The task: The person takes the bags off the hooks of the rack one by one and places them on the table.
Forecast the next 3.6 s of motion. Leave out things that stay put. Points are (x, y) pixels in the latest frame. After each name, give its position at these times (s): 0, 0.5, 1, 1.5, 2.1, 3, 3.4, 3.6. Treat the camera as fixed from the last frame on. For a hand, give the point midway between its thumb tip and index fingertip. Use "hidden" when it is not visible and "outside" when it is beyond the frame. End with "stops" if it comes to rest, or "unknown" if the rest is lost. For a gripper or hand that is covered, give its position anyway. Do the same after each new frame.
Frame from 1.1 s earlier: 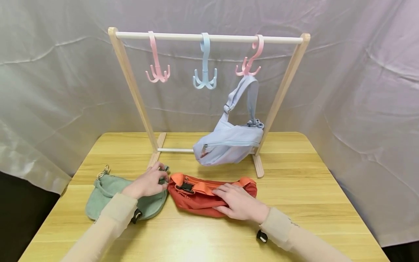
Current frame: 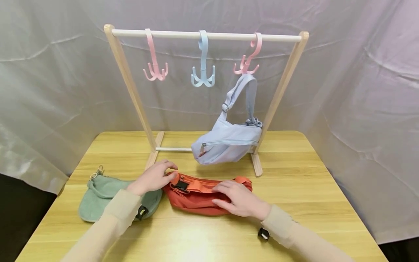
left hand: (178, 172) (178, 177) (177, 179) (176, 179) (177, 161) (206, 121) (224, 103) (232, 97)
right hand: (213, 196) (240, 184) (243, 183) (245, 183) (249, 175) (262, 140) (267, 116) (266, 109)

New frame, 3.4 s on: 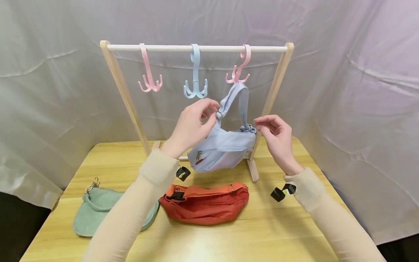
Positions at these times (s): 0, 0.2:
left hand: (217, 111) (225, 106)

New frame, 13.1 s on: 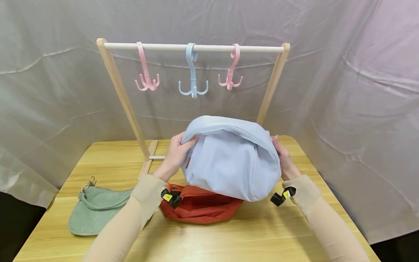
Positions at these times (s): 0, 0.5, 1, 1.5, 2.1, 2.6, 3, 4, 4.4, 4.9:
light blue sling bag: hidden (231, 159) (225, 155) (229, 155) (246, 163) (261, 171) (267, 180) (267, 187) (268, 189) (275, 189)

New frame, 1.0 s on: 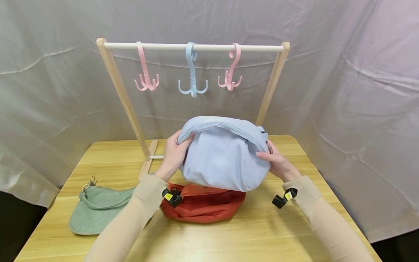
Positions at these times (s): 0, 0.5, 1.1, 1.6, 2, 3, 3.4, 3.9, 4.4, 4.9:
light blue sling bag: (225, 154) (229, 154) (246, 163) (261, 171) (267, 179) (267, 187) (268, 189) (275, 189) (278, 192) (281, 194)
left hand: (196, 134) (201, 143) (218, 153) (235, 162) (243, 166) (245, 174) (244, 176) (226, 186) (215, 204) (210, 198)

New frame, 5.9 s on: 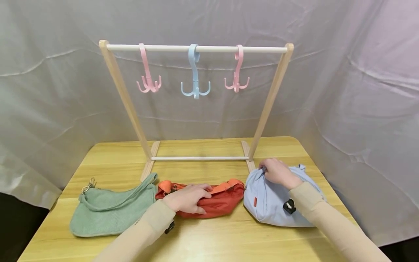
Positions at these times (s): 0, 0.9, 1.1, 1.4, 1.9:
left hand: (211, 206) (205, 203) (205, 205) (205, 208) (204, 213)

